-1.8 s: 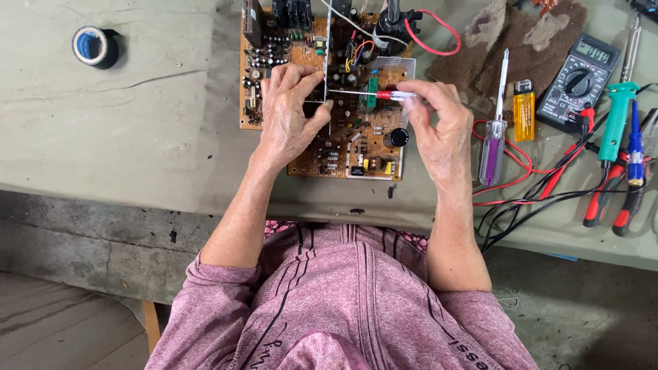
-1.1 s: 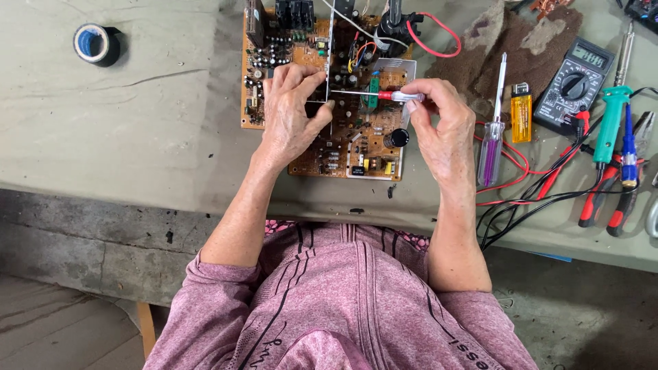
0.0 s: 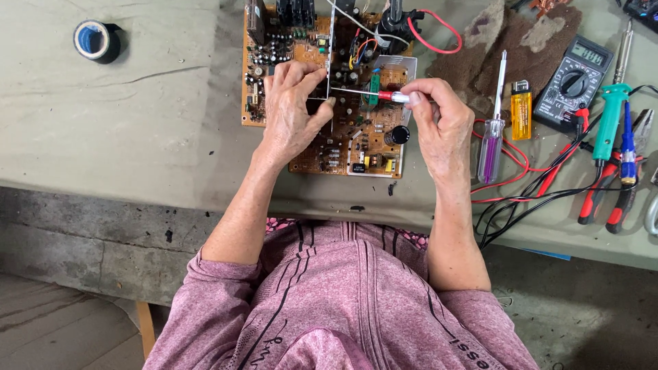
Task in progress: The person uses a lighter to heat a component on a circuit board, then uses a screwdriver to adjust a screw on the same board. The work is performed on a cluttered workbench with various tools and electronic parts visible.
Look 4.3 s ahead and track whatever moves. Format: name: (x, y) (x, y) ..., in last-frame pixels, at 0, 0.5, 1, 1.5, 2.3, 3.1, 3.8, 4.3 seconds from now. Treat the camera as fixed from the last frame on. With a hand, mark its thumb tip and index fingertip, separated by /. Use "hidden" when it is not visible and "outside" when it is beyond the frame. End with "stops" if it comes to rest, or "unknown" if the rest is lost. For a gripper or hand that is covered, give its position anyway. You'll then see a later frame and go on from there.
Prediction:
right hand: (414, 92)/(405, 91) (409, 100)/(406, 92) (410, 99)/(408, 89) (411, 103)/(402, 95) stops

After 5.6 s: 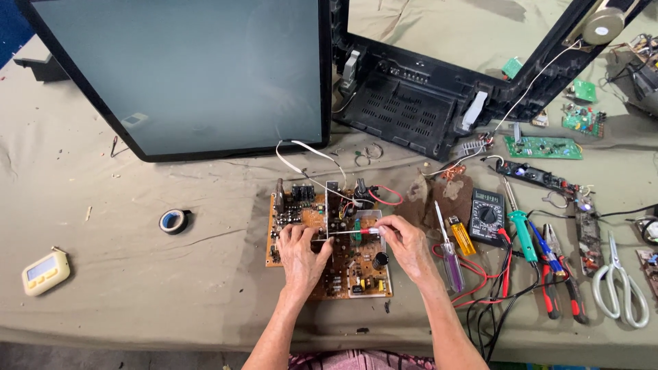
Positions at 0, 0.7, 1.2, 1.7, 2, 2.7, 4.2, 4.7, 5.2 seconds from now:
left hand: (331, 241)/(318, 234) (331, 241)/(318, 234) (330, 242)/(318, 234) (330, 243)/(317, 234) (330, 242)/(317, 235) (330, 241)/(317, 234) (349, 230)/(347, 233) stops
right hand: (381, 229)/(374, 226) (383, 231)/(377, 222) (381, 229)/(376, 218) (381, 230)/(372, 222) (379, 226)/(369, 222) (381, 231)/(374, 225) (382, 227)/(385, 234) stops

